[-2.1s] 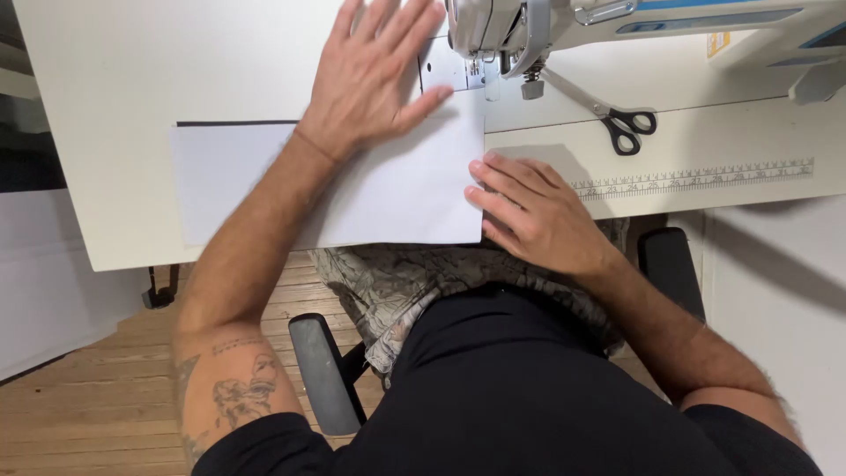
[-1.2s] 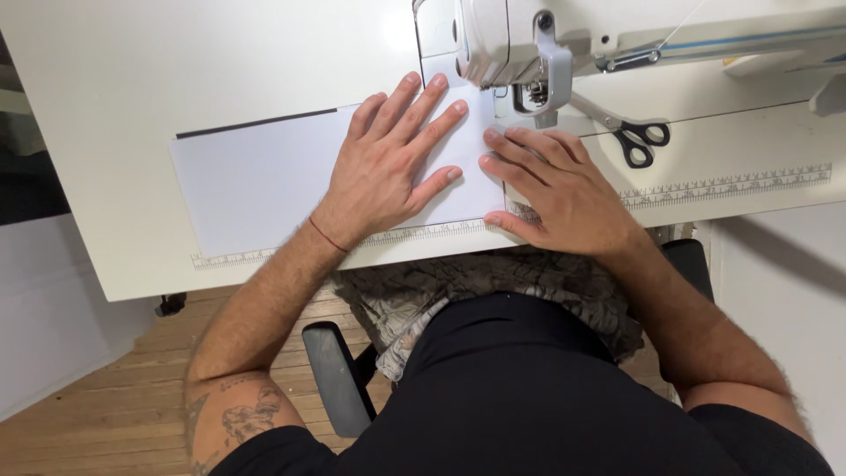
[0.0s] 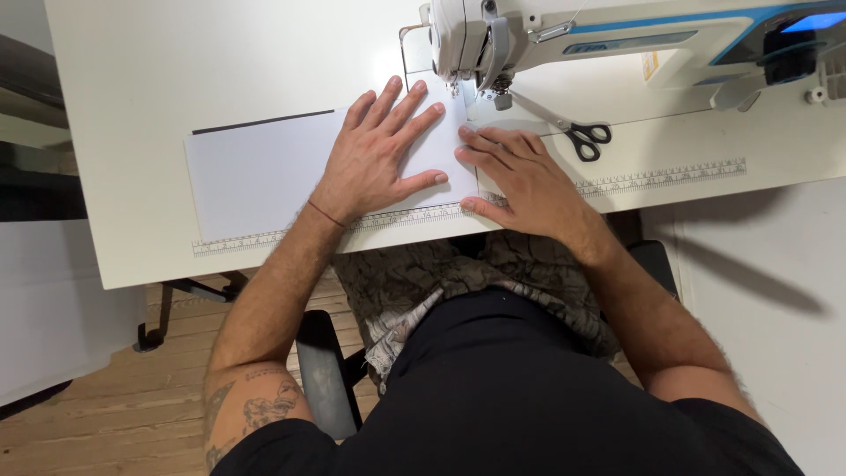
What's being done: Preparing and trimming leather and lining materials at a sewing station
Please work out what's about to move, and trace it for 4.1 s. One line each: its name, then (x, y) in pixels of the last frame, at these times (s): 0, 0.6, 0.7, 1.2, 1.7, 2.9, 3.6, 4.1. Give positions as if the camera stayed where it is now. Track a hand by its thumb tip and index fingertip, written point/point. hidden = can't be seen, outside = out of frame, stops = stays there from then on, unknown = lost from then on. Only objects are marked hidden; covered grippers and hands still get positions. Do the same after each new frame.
white and black fabric strip with eyelets: (328, 167) (326, 158) (325, 157) (325, 153) (326, 146) (327, 140) (327, 123) (325, 112)
left hand: (446, 179)/(442, 105) (448, 192)/(441, 99) (448, 191)/(441, 98) (447, 189)/(442, 96) (447, 182)/(443, 86) (445, 182)/(443, 85) (445, 161)/(439, 67) (447, 146)/(437, 51)
right hand: (463, 202)/(459, 152) (664, 124)/(711, 93) (669, 122)/(714, 92) (679, 121)/(692, 109) (683, 122)/(721, 88) stops

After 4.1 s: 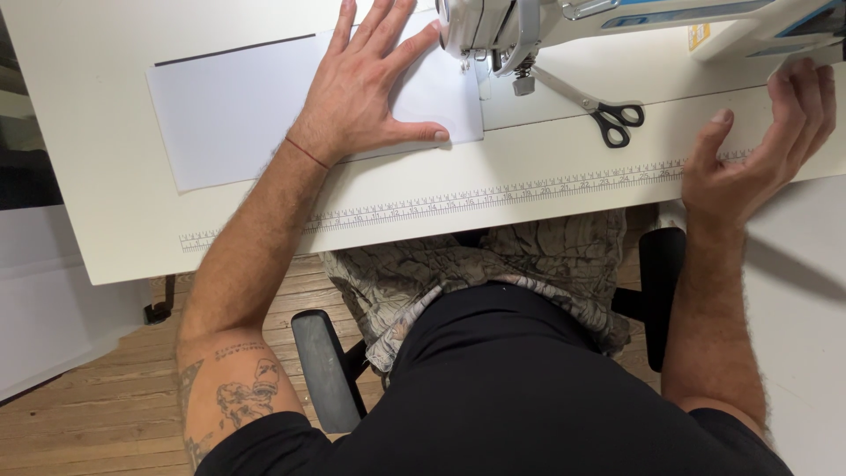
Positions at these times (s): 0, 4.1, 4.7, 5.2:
white and black fabric strip with eyelets: (315, 99) hidden hidden (282, 105)
right hand: (733, 111)/(775, 74) (755, 119)/(775, 102) (659, 151)/(671, 140) (626, 133)/(635, 124)

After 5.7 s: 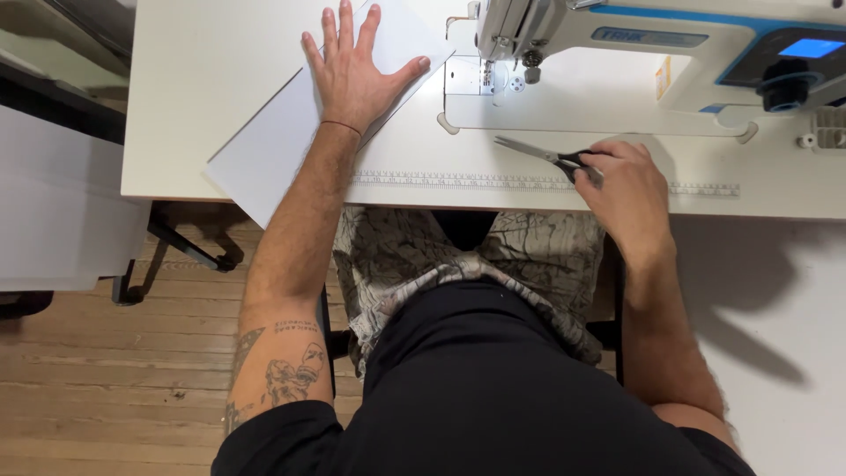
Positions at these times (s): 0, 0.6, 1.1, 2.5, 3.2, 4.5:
white and black fabric strip with eyelets: (324, 116) (370, 159) (364, 139) hidden (375, 162) (495, 175)
black-handled scissors: (554, 157) (475, 150) (436, 113) (558, 151) (596, 127) (596, 127)
left hand: (427, 61)/(373, 6) (418, 81)/(329, 63) (412, 83)/(394, 50) unknown
right hand: (581, 172)/(581, 160) (489, 186)/(479, 199) (439, 122)/(432, 149) (570, 177)/(578, 168) (459, 273)/(439, 196) (729, 194)/(713, 193)

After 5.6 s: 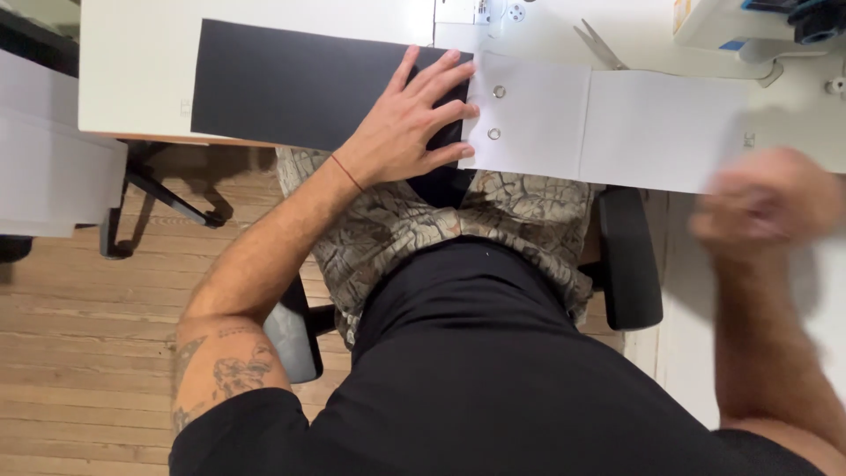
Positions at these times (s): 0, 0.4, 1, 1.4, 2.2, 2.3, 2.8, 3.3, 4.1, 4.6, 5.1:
white and black fabric strip with eyelets: (482, 112) (487, 99) (495, 51) (494, 43) (492, 43) (493, 45) (493, 46) (494, 44) stops
left hand: (473, 153)/(474, 115) (478, 138)/(487, 64) (488, 92)/(498, 19) (490, 85)/(500, 16) (489, 87)/(498, 13) (490, 87)/(499, 13) (484, 94)/(498, 34) (486, 90)/(499, 29) (488, 85)/(500, 32) stops
right hand: (731, 180)/(722, 203) (493, 147)/(499, 71) (504, 97)/(512, 28) (504, 94)/(513, 23) (504, 94)/(514, 21) (504, 94)/(515, 22) (624, 69)/(655, 39) (695, 78)/(726, 52) (713, 74)/(723, 67) (708, 80)/(700, 104) (707, 52)/(725, 53)

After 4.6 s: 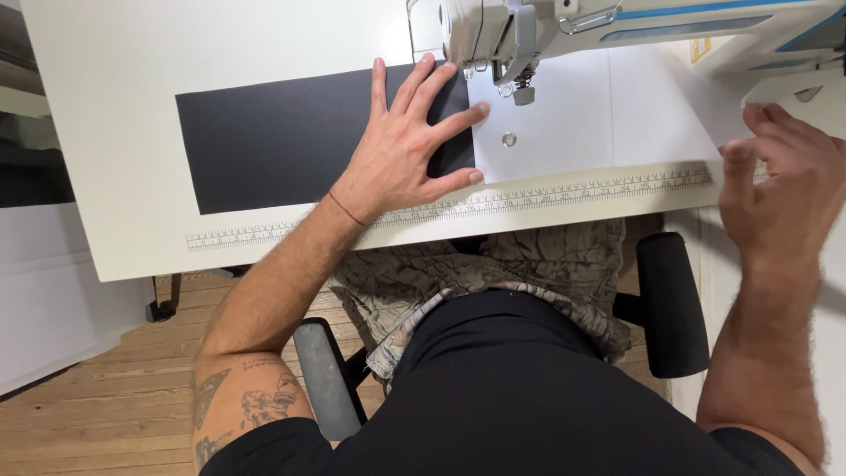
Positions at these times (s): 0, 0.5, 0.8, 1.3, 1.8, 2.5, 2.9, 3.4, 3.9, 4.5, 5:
white and black fabric strip with eyelets: (484, 126) (486, 131) (482, 121) (477, 104) (478, 90) (475, 76) (471, 65) (439, 49) (427, 32) (432, 30) (444, 30)
left hand: (484, 176)/(487, 109) (483, 182)/(488, 114) (482, 174)/(486, 101) (477, 151)/(457, 60) (478, 134)/(456, 50) (473, 107)/(456, 29) (471, 96)/(455, 16) (467, 82)/(447, 3) (452, 73)/outside (456, 69)/outside (455, 80)/outside
right hand: (733, 134)/(725, 143) (730, 149)/(752, 126) (514, 172)/(533, 103) (510, 160)/(536, 87) (510, 144)/(536, 73) (511, 117)/(545, 72) (511, 111)/(550, 77) (724, 181)/(714, 182) (727, 120)/(769, 81) (741, 117)/(746, 96) (731, 125)/(755, 96)

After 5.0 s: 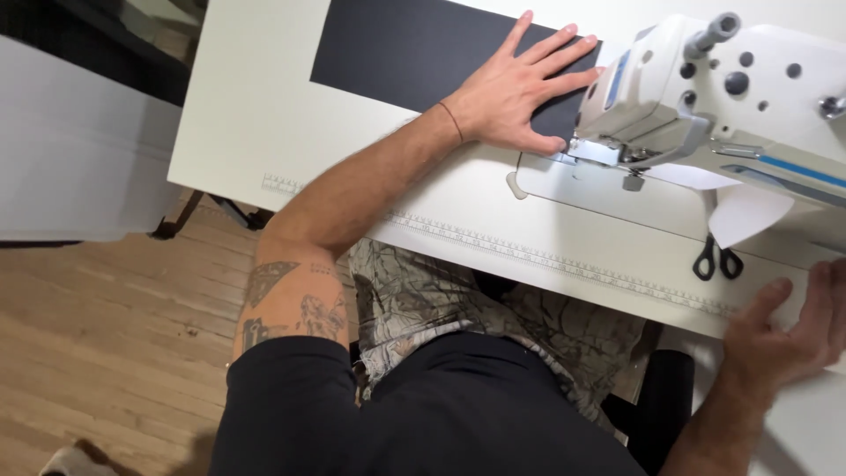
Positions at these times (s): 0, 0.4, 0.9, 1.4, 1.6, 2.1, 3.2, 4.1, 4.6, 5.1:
white and black fabric strip with eyelets: (575, 103) (576, 92) (578, 79) (529, 83) (499, 101) (473, 136) (455, 136) (463, 140) (458, 136) (461, 146)
black-handled scissors: (714, 235) (714, 235) (714, 235) (727, 246) (720, 251) (593, 294) (520, 225) (525, 194) (524, 192) (520, 198)
left hand: (566, 146)/(603, 71) (569, 135)/(604, 60) (571, 123)/(588, 45) (548, 133)/(520, 50) (525, 148)/(480, 71) (516, 181)/(429, 138) (470, 133)/(397, 114) (459, 107)/(434, 121) (444, 101)/(415, 126) (445, 114)/(427, 130)
right hand: (790, 282)/(820, 266) (801, 290)/(841, 277) (765, 297)/(772, 298) (715, 269)/(735, 269) (721, 276)/(735, 271) (601, 317)/(590, 311) (530, 240)/(510, 257) (531, 210)/(509, 227) (536, 215)/(509, 232) (527, 214)/(508, 228)

